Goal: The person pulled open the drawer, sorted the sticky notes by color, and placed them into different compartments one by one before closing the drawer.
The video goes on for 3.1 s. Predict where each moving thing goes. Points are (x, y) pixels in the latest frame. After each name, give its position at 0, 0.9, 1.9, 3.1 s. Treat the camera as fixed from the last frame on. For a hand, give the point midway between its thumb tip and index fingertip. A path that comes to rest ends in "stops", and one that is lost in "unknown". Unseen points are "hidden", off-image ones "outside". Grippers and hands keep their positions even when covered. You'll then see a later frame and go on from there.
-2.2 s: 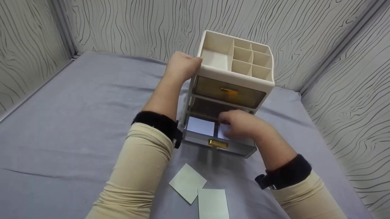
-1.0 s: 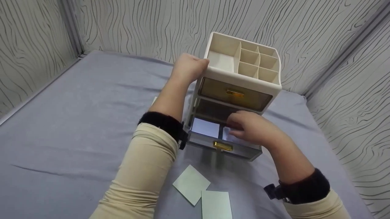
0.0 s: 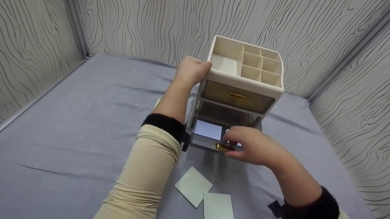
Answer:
translucent drawer with gold handle: (224, 139) (224, 137) (225, 128) hidden
right hand: (230, 155) (232, 153) (235, 140) unknown

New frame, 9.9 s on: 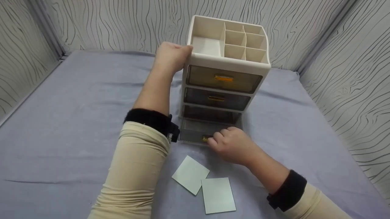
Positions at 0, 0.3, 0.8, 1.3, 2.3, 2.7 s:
right hand: (221, 147) (222, 147) (224, 147) (219, 174) (220, 190) unknown

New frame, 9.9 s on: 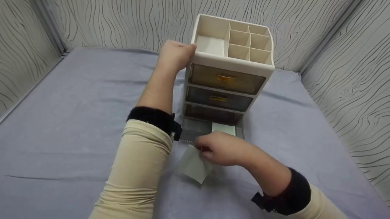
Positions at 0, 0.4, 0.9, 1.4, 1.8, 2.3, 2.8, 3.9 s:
pale green sticky note pad: (196, 164) (208, 140) (224, 117) (223, 128) (226, 130) (223, 129) (220, 130) (224, 132)
right hand: (207, 157) (221, 135) (237, 115) (232, 123) (232, 128) (231, 129) (232, 133) unknown

